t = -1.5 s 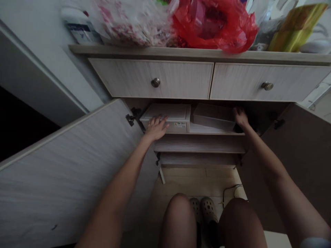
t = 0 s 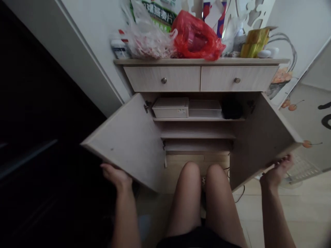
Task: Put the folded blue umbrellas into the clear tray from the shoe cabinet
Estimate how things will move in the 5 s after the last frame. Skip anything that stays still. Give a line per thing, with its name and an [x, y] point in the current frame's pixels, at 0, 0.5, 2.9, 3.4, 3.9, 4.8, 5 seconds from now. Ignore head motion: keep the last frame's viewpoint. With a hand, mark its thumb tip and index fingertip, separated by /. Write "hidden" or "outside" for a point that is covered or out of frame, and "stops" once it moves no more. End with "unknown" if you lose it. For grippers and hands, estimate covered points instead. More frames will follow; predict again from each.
left cabinet door: [129, 145] [171, 126] [170, 124] [171, 124] [171, 125] [123, 146] [117, 141]
right cabinet door: [261, 141] [226, 128] [227, 126] [225, 125] [227, 125] [278, 148] [278, 142]
left hand: [98, 164]/[111, 153] [192, 123]/[192, 123] [186, 104]/[192, 119] [194, 110]/[192, 113] [192, 119]/[193, 122] [89, 159]/[100, 156] [121, 159]/[103, 156]
right hand: [290, 163]/[289, 151] [209, 122]/[210, 122] unknown

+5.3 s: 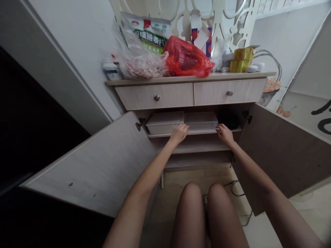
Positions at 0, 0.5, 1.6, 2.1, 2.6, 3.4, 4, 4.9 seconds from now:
clear plastic tray: [201, 121] [202, 121] [203, 185] stops
navy blue folded umbrella: hidden hidden hidden [224, 120] [216, 148] [202, 169] stops
dark plaid folded umbrella: hidden hidden hidden hidden hidden [230, 120] [227, 123] [200, 182]
left hand: [188, 130]/[189, 128] [192, 127]/[193, 127] [177, 196]/[175, 183] [175, 197]/[174, 186] [179, 193]/[178, 182] [177, 194]/[176, 184] [177, 193]/[176, 183] [178, 192]/[177, 181]
right hand: [216, 129]/[215, 128] [217, 124]/[217, 127] [231, 148]/[230, 150] [221, 125]/[223, 125] [238, 149]/[235, 149] [226, 127]/[228, 124] [232, 129]/[234, 128] [222, 177]/[223, 175]

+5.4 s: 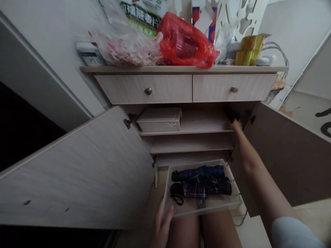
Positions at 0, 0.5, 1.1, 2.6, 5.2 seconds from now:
white plastic storage box: [160, 119] [160, 119] [160, 119] [170, 123] [191, 125]
blue plaid folded umbrella: [232, 115] [229, 129] [224, 156] [205, 199] hidden
left hand: [171, 205]/[169, 191] [173, 203]/[170, 189] [174, 203]/[174, 188] [174, 122]/[171, 118] [173, 130]/[166, 129]

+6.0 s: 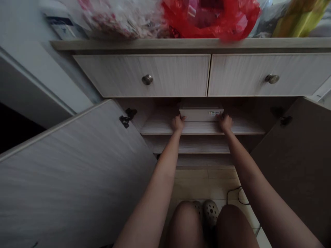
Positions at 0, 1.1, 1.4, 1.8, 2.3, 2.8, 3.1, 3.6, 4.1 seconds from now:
left cabinet door: [72, 183] [99, 178] [107, 177] [162, 150] [165, 141] [164, 139] [163, 144] stops
right cabinet door: [300, 165] hidden hidden [249, 145] [246, 137] [246, 137] [250, 142] stops

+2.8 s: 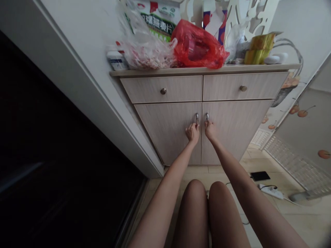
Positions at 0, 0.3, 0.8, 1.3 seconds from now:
left hand: [198, 126]/[198, 126] [193, 128]/[189, 122] [190, 135]/[190, 125] [198, 129]/[196, 125]
right hand: [206, 122]/[207, 124] [212, 124]/[216, 119] [218, 135]/[218, 122] [210, 130]/[211, 125]

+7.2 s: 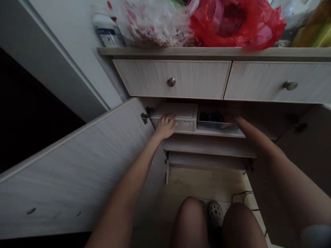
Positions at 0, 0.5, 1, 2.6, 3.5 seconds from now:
left cabinet door: [83, 179] [83, 179] [83, 179] [141, 176] [179, 141]
right cabinet door: [303, 172] [303, 172] [303, 172] [321, 188] [257, 143]
left hand: [176, 123]/[175, 116] [176, 123]/[175, 116] [176, 123]/[175, 116] [118, 209]/[124, 194] [214, 133]/[212, 134]

